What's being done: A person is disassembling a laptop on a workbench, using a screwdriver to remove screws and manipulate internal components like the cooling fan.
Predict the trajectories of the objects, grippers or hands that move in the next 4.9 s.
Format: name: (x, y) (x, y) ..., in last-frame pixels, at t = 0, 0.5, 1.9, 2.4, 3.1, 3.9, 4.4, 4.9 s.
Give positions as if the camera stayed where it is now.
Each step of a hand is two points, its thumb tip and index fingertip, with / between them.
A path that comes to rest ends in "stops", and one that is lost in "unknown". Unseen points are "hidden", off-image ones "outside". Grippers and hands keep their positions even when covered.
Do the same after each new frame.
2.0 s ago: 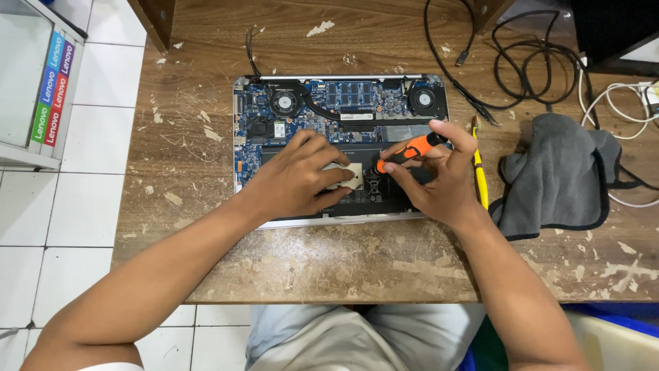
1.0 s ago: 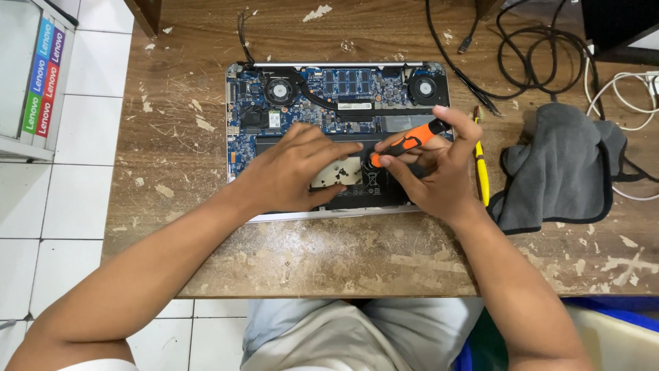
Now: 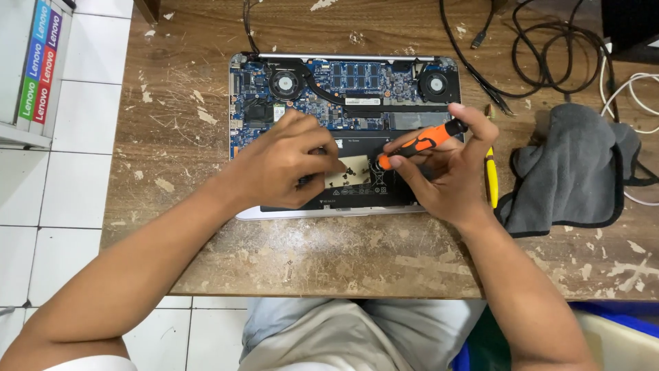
orange and black screwdriver: (420, 143) (414, 147) (422, 132) (420, 134) (418, 135) (409, 165) (430, 134) (427, 126)
laptop with exposed motherboard: (346, 134) (346, 134) (346, 134) (346, 134) (346, 134) (346, 134) (347, 133) (346, 149)
left hand: (325, 173)/(336, 174) (327, 178)/(333, 181) (356, 181)/(353, 170) (356, 178)/(352, 175) (349, 178)/(348, 178) (348, 174)/(345, 173) (357, 212)/(366, 140) (356, 231)/(365, 156)
right hand: (394, 159)/(443, 115) (386, 166)/(435, 120) (406, 144)/(464, 88) (403, 145)/(459, 91) (401, 147)/(457, 92) (395, 192)/(404, 132) (409, 155)/(453, 90) (408, 140)/(462, 84)

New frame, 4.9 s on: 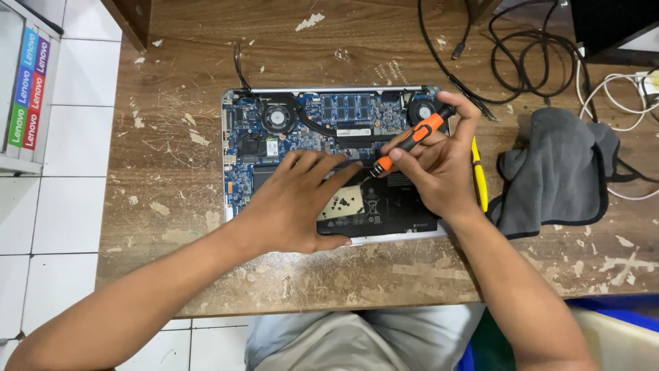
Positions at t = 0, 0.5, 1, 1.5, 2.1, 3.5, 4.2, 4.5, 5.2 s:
orange and black screwdriver: (413, 138) (409, 140) (405, 139) (404, 140) (405, 139) (407, 137) (416, 126) (395, 133) (366, 153)
left hand: (351, 244)/(355, 170) (351, 204)/(347, 170) (346, 186)/(343, 178) (342, 181)/(344, 176) (342, 176)/(341, 175) (347, 175)/(346, 160) (337, 174)/(337, 152) (338, 176)/(338, 163) (332, 177)/(331, 173)
right hand: (396, 152)/(444, 97) (395, 152)/(445, 102) (391, 151)/(440, 105) (392, 150)/(443, 105) (394, 150)/(447, 105) (392, 147)/(447, 104) (393, 140)/(449, 97) (374, 153)/(415, 109) (357, 166)/(371, 129)

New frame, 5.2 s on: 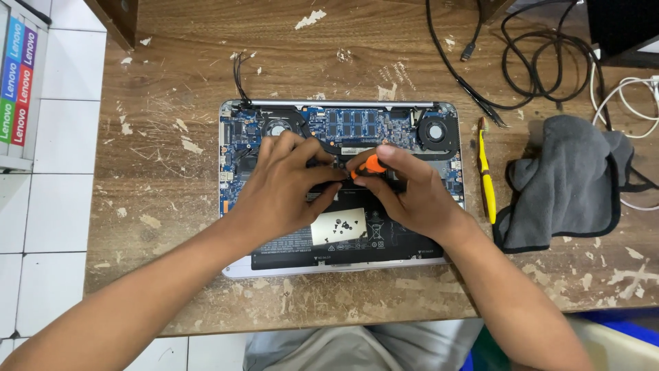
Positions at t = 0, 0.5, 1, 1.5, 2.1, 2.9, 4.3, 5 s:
orange and black screwdriver: (371, 166) (365, 168) (360, 166) (377, 158) (399, 149) (405, 147) stops
right hand: (360, 178)/(378, 143) (351, 181)/(367, 147) (356, 178)/(354, 145) (365, 179)/(387, 131) (371, 173)/(439, 104) (375, 168)/(452, 103) (371, 171)/(449, 112) (375, 170)/(452, 115)

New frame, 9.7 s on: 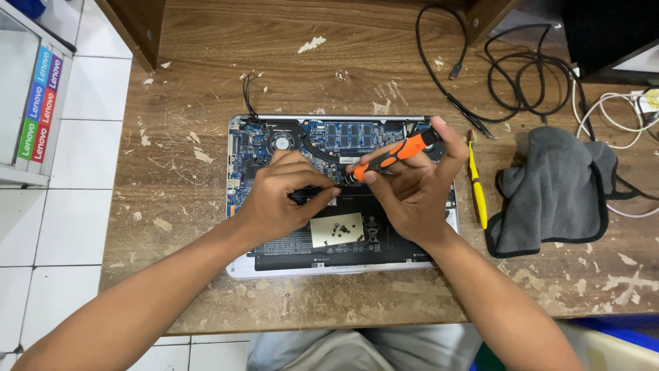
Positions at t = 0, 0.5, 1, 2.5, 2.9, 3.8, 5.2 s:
orange and black screwdriver: (394, 155) (392, 155) (393, 153) (377, 155) (371, 163) (363, 166) (359, 169)
right hand: (370, 175)/(430, 127) (369, 177)/(426, 127) (368, 175)/(426, 125) (361, 176)/(393, 126) (361, 180)/(382, 135) (355, 182)/(368, 143) (352, 183)/(362, 145)

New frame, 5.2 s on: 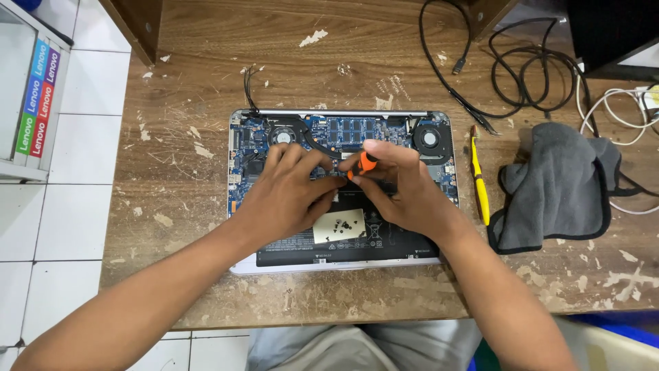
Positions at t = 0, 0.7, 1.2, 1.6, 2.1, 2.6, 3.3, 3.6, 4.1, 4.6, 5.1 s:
right hand: (356, 179)/(367, 140) (358, 177)/(380, 134) (354, 177)/(373, 129) (353, 178)/(372, 134) (356, 179)/(371, 139) (357, 180)/(368, 138) (351, 178)/(369, 139) stops

